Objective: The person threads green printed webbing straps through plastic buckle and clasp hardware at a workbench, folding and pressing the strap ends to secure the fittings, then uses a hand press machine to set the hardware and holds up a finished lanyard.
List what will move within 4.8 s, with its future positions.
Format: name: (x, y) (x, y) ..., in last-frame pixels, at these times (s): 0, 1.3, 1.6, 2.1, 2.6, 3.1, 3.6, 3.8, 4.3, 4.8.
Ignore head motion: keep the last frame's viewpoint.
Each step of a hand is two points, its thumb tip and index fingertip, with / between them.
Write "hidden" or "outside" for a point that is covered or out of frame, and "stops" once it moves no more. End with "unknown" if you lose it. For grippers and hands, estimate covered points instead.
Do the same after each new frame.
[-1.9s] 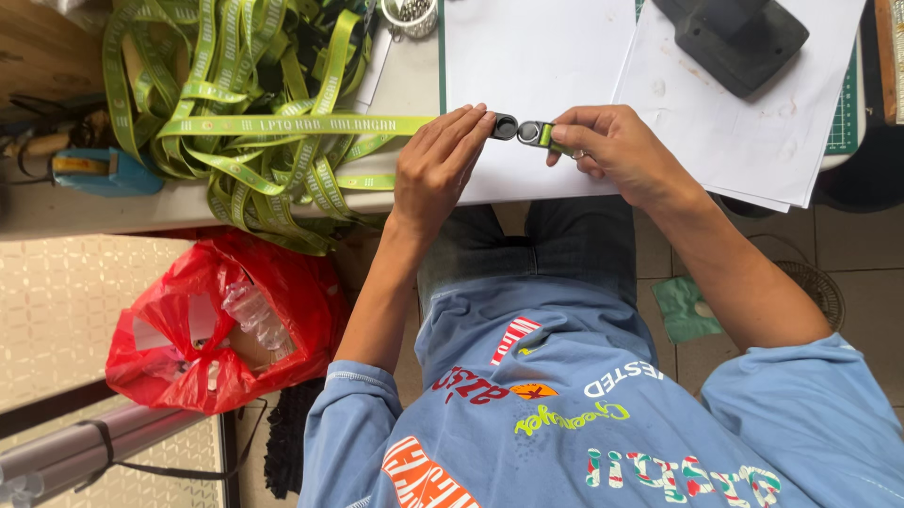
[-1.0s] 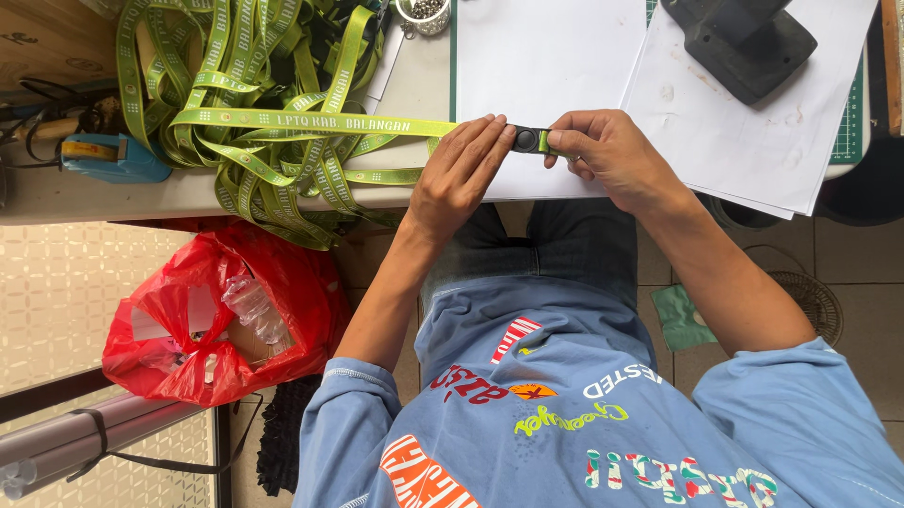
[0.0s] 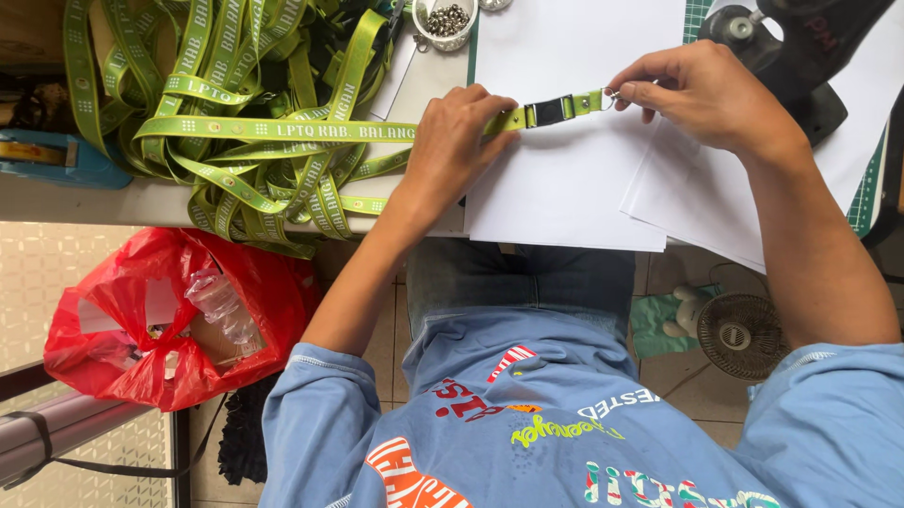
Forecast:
green printed lanyard strap: (332, 131) (354, 147) (351, 145) (350, 144) (353, 144) (334, 141) (342, 135) (350, 126) (454, 71) (459, 79)
black buckle piece with green tab and metal clasp: (579, 104) (585, 105) (568, 123) (581, 106) (595, 89) (584, 87) (566, 90) (580, 83) (706, 4) (711, 18)
left hand: (514, 135)/(510, 109) (518, 134)/(523, 119) (525, 135)/(523, 124) (529, 137)/(525, 127) (530, 137)/(524, 127) (519, 134)/(514, 124) (561, 117)/(546, 88) (572, 100)/(567, 72) (702, 25)/outside (712, 30)/outside

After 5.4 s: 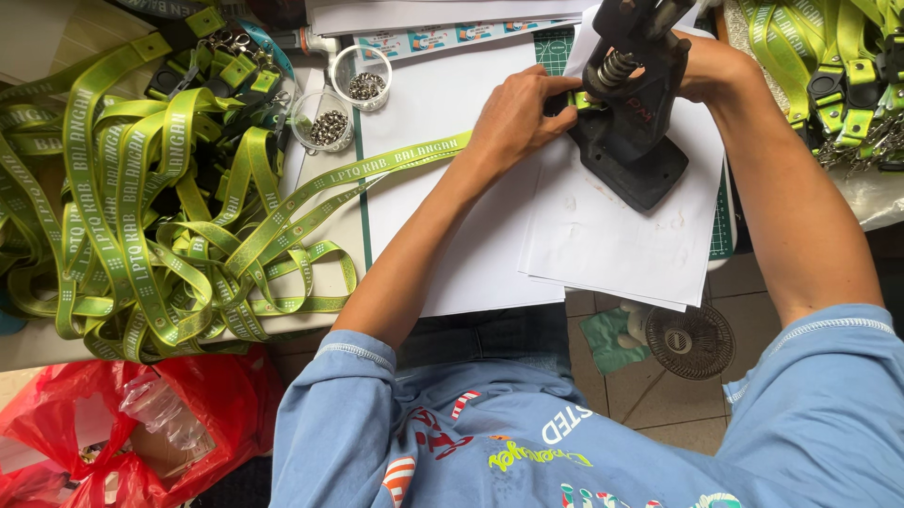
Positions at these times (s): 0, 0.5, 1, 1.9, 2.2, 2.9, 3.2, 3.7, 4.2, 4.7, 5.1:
green printed lanyard strap: (370, 167) (379, 158) (384, 154) (363, 156) (363, 156) (363, 156) (363, 156) (353, 169) (365, 173) (381, 162) (381, 162)
black lever hand press: (631, 106) (631, 106) (631, 106) (634, 114) (663, 131) (617, 114) (627, 107) stops
left hand: (572, 111)/(577, 79) (585, 114)/(582, 92) (587, 113)/(583, 94) (589, 90)/(579, 49) unknown
right hand: (618, 77)/(622, 77) (613, 82)/(610, 80) (692, 75)/(697, 70) (781, 97)/(769, 99) (775, 91)/(793, 93) (721, 110)/(727, 101) (678, 73)/(680, 63) (605, 74)/(606, 70) (617, 64)/(631, 79) (621, 73)/(639, 69) (603, 78)/(604, 77)

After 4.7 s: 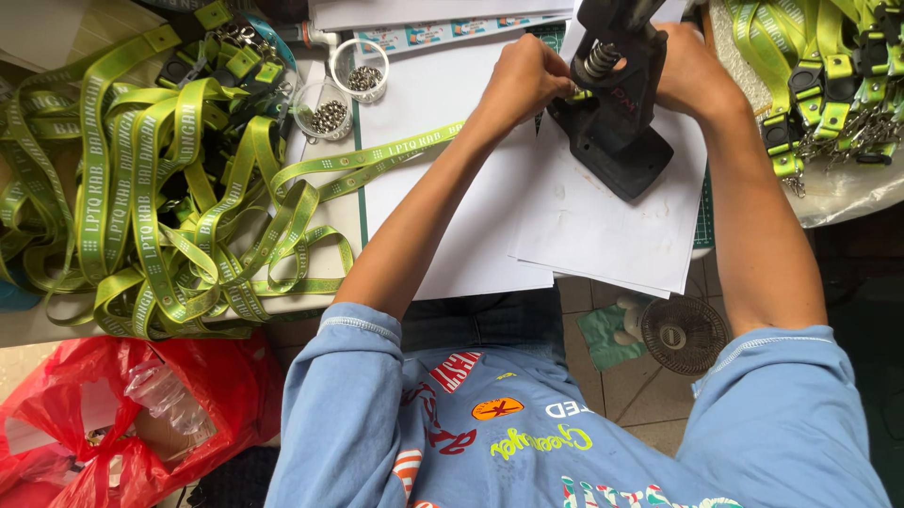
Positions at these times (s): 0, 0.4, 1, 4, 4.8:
green printed lanyard strap: (381, 152) (381, 152) (392, 148) (401, 136) (379, 192)
black lever hand press: (617, 99) (617, 99) (617, 99) (611, 83) (627, 132)
left hand: (569, 87)/(566, 75) (573, 90)/(567, 80) (573, 101)/(573, 85) (558, 70)/(549, 64) (447, 186)/(449, 179)
right hand: (614, 68)/(632, 65) (597, 73)/(598, 72) (653, 65)/(660, 57) outside (559, 190)/(480, 221)

